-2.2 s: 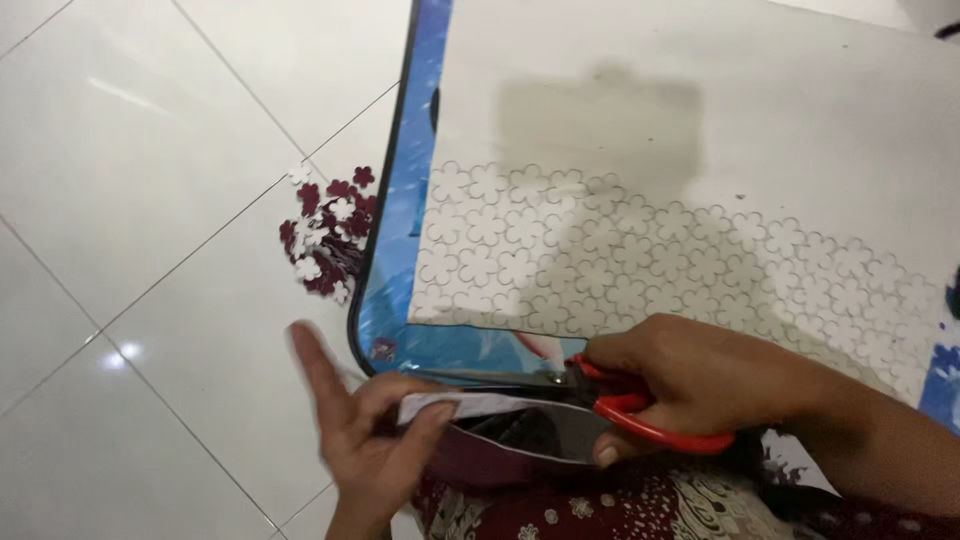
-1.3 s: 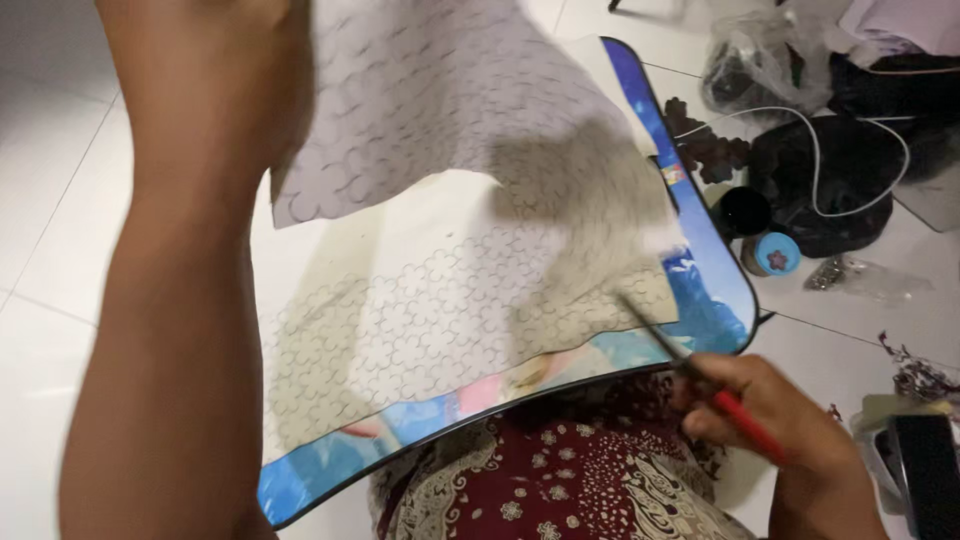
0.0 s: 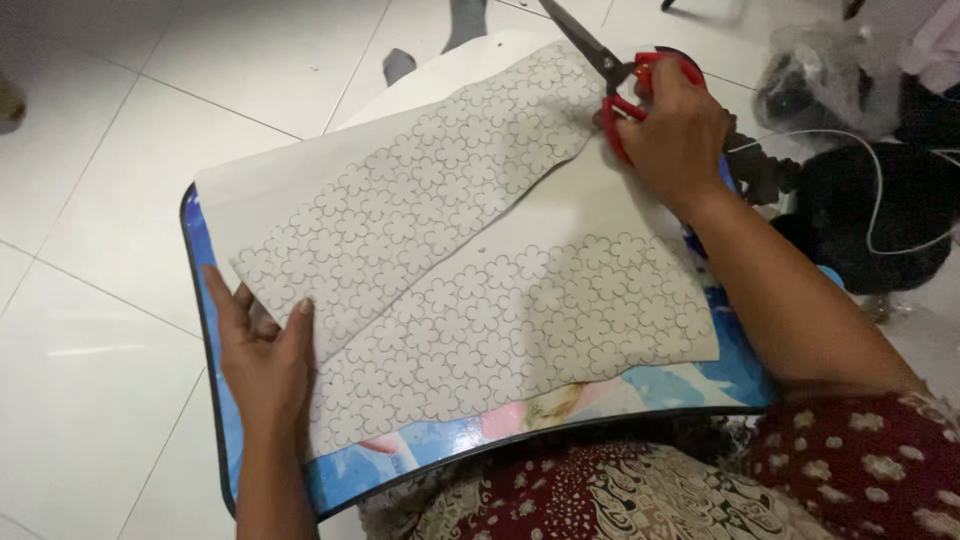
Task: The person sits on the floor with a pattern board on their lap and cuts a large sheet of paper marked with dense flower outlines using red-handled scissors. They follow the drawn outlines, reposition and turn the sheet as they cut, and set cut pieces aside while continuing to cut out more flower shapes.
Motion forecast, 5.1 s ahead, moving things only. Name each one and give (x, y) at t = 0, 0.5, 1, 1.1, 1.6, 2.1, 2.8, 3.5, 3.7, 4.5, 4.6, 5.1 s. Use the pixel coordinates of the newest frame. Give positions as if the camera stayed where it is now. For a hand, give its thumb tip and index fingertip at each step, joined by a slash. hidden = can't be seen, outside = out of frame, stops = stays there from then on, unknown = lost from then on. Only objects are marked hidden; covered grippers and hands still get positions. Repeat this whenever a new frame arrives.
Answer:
red-handled scissors: (619, 78) (615, 80) (613, 84) (613, 87) (607, 93) (754, 120) (645, 494) (596, 422) (602, 435) (624, 455) (634, 443) (635, 430)
long flower-patterned paper strip: (427, 195) (408, 197) (408, 198) (406, 200) (397, 214) (486, 240) (511, 268) (546, 281) (546, 281) (535, 294) (543, 297) (564, 300)
left hand: (302, 307)/(207, 269) (312, 307)/(285, 276) (314, 306)/(289, 276) (312, 308)/(290, 277) (308, 317)/(281, 284) (362, 343)/(345, 304) (449, 394)/(429, 341) (465, 420)/(446, 369) (467, 422)/(449, 373) (466, 430)/(442, 365) (469, 429)/(445, 364) (458, 452)/(436, 390)
right hand: (607, 105)/(641, 76) (627, 118)/(639, 90) (625, 126)/(633, 90) (620, 124)/(633, 91) (615, 122)/(620, 96) (743, 161)/(767, 139) (633, 497)/(633, 509) (586, 443)/(592, 458) (594, 462)/(598, 467) (616, 481)/(609, 475) (631, 462)/(616, 464) (636, 450)/(620, 463)

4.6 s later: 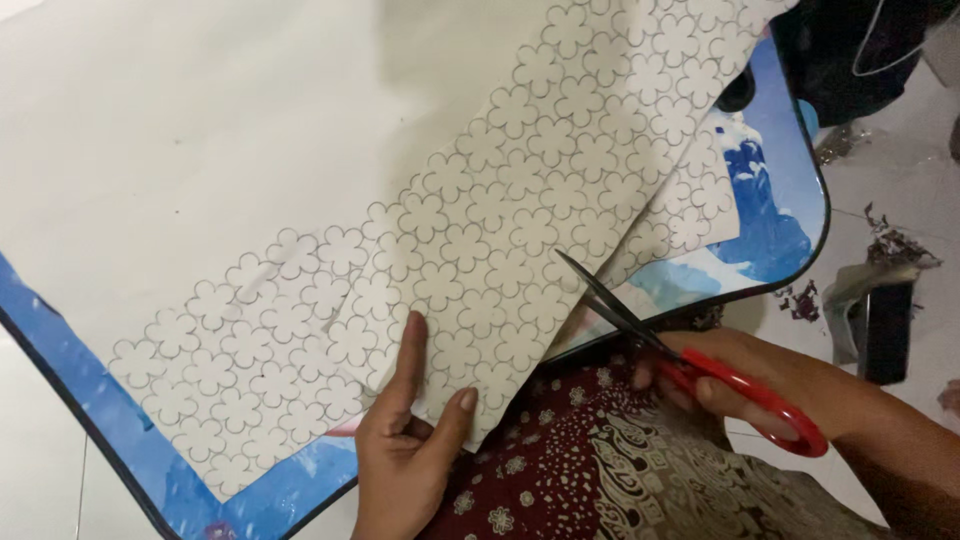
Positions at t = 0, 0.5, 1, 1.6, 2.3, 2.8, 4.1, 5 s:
red-handled scissors: (678, 357) (680, 343) (651, 370) (647, 366) (653, 365) (655, 370) (652, 376) (641, 376)
long flower-patterned paper strip: (540, 187) (561, 186) (555, 196) (554, 197) (562, 195) (565, 200) (586, 205) (582, 208)
left hand: (470, 388)/(415, 307) (457, 413)/(409, 341) (462, 409)/(413, 336) (480, 420)/(423, 335) (485, 414)/(438, 341) (486, 413)/(435, 340) (582, 354)/(581, 330) (580, 358)/(581, 332)
right hand: (687, 387)/(650, 381) (697, 373)/(657, 380) (656, 413)/(645, 401) (652, 402)/(651, 400) (659, 401)/(665, 402) (661, 408)/(672, 412) (665, 415)/(632, 395) (641, 416)/(651, 407)

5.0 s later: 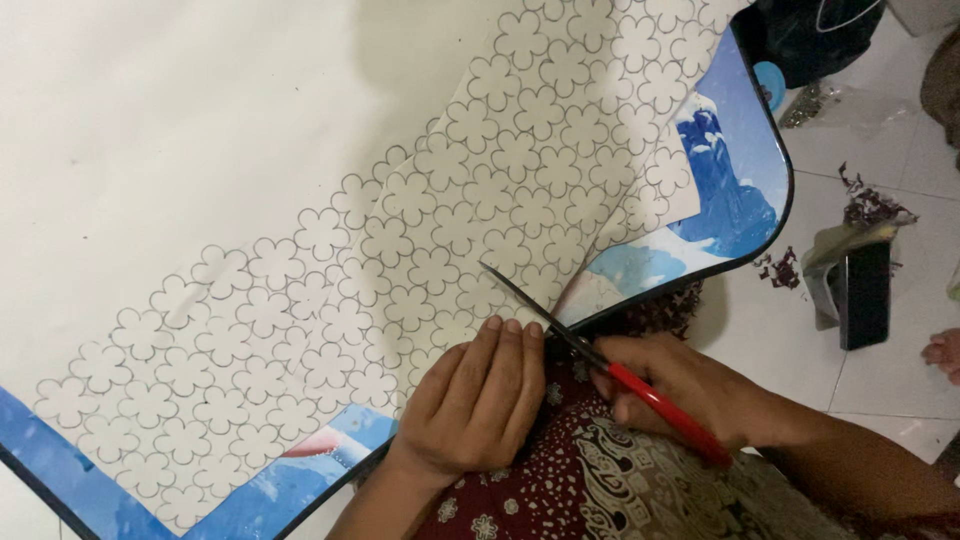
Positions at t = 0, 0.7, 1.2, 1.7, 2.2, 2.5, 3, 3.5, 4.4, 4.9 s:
red-handled scissors: (605, 364) (604, 358) (612, 345) (602, 363) (590, 352) (593, 351) (595, 349) (623, 379) (630, 317) (631, 342)
long flower-patterned paper strip: (518, 187) (518, 187) (515, 193) (522, 190) (542, 183) (547, 180) (554, 186) (590, 211) (562, 127) (554, 142)
left hand: (527, 352)/(527, 324) (527, 368)/(528, 339) (526, 366)/(523, 343) (528, 367)/(527, 345) (550, 357)/(553, 329) (556, 353)/(560, 321) (560, 368)/(565, 336) (525, 347)/(368, 221) (518, 240)/(445, 126) (514, 275)/(453, 163)
right hand: (603, 409)/(619, 396) (610, 410)/(606, 382) (626, 422)/(636, 361) (611, 410)/(603, 385) (621, 379)/(579, 402) (622, 376)/(581, 407) (632, 376)/(583, 403) (656, 447)/(588, 386) (654, 364)/(602, 370) (667, 387)/(575, 375)

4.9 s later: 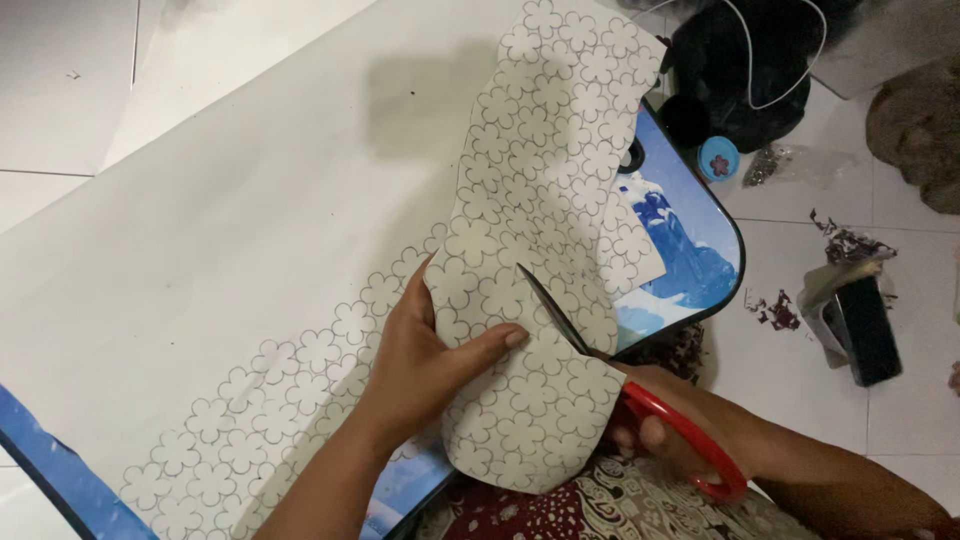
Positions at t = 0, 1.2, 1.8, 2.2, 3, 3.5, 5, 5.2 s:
red-handled scissors: (624, 382) (627, 387) (619, 384) (628, 389) (623, 388) (603, 382) (591, 379) (591, 378)
long flower-patterned paper strip: (537, 233) (547, 244) (542, 243) (536, 248) (529, 255) (533, 256) (515, 254) (517, 254)
left hand: (518, 335)/(463, 254) (512, 371)/(465, 255) (510, 367)/(467, 255) (482, 347)/(463, 234) (480, 361)/(434, 208) (495, 373)/(436, 199) (496, 381)/(445, 205) (494, 383)/(452, 210)
right hand: (651, 414)/(586, 419) (657, 455)/(656, 421) (647, 445)/(651, 417) (662, 430)/(633, 422) (651, 423)/(615, 421) (637, 425)/(594, 397) (615, 429)/(584, 402) (614, 435)/(617, 402)

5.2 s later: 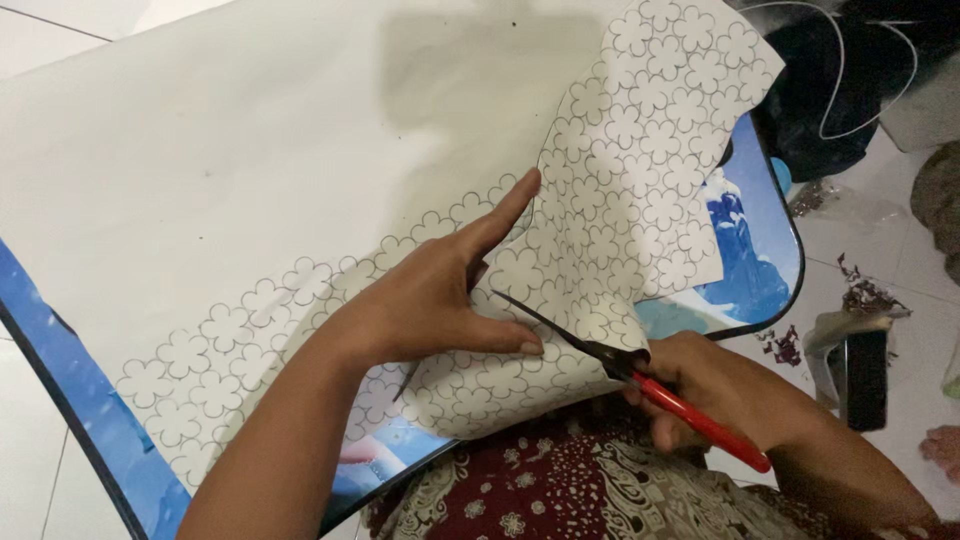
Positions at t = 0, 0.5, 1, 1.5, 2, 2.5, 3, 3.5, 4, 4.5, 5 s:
red-handled scissors: (631, 375) (633, 370) (617, 385) (598, 377) (603, 382) (607, 376) (596, 370) (632, 424) (783, 343) (758, 350) (746, 390)
long flower-patterned paper strip: (595, 233) (600, 225) (600, 228) (585, 233) (581, 229) (574, 227) (592, 187) (613, 199) (628, 197) (660, 196) (608, 218)
small flower-patterned paper piece: hidden hidden hidden hidden hidden hidden (475, 394) (316, 372) stops
left hand: (543, 360)/(536, 170) (549, 344)/(549, 157) (495, 336)/(443, 177) (493, 347)/(452, 181) (486, 351)/(455, 185) (482, 354)/(449, 186) (470, 349)/(438, 187) (304, 236)/(258, 118) (542, 411)/(469, 305) (591, 389)/(512, 289) (550, 370)/(522, 310)
right hand: (657, 437)/(645, 403) (628, 422)/(643, 409) (635, 425)/(613, 413) (617, 419)/(568, 410) (627, 418)/(579, 395) (616, 425)/(622, 401) (603, 415)/(619, 399) (678, 482)/(684, 438) (795, 375)/(762, 375) (759, 389)/(763, 380) (753, 425)/(742, 412)

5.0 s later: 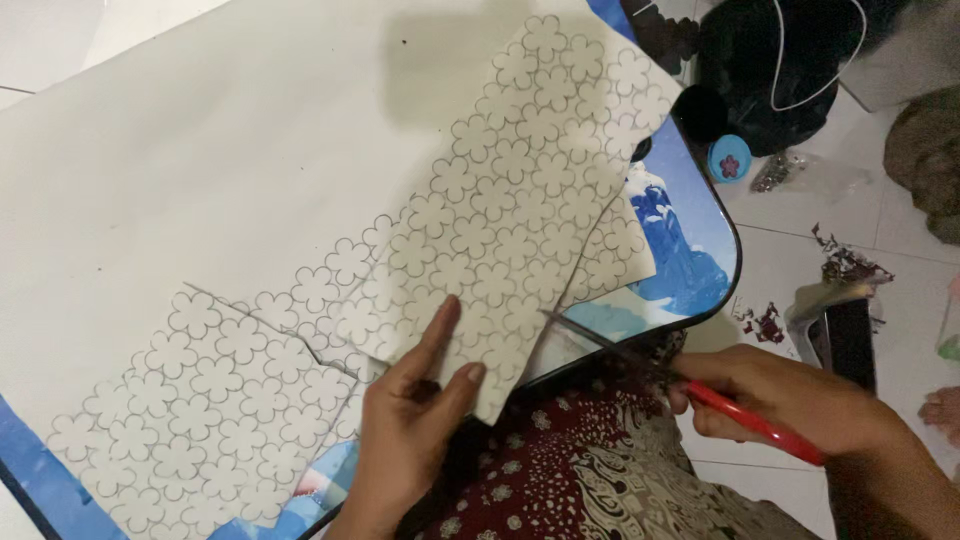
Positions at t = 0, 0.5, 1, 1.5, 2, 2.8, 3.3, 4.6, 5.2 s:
red-handled scissors: (678, 384) (639, 402) (610, 396) (621, 401) (616, 397) (616, 399) (607, 397) (604, 407) (599, 385)
long flower-patterned paper strip: (510, 225) (464, 283) (473, 280) (480, 279) (485, 278) (484, 278) (490, 294) (497, 304) (526, 272)
left hand: (473, 383)/(447, 323) (442, 441)/(428, 383) (454, 445)/(435, 379) (456, 441)/(431, 378) (458, 440)/(437, 375) (460, 443)/(435, 383) (457, 469)/(436, 402) (436, 442)/(398, 366) (493, 450)/(473, 388)
right hand: (682, 421)/(678, 407) (657, 437)/(625, 415) (612, 426)/(599, 424) (632, 439)/(605, 410) (630, 435)/(625, 436) (620, 435)/(630, 442) (623, 428)/(604, 437) (614, 448)/(610, 439) (643, 387)/(569, 435)

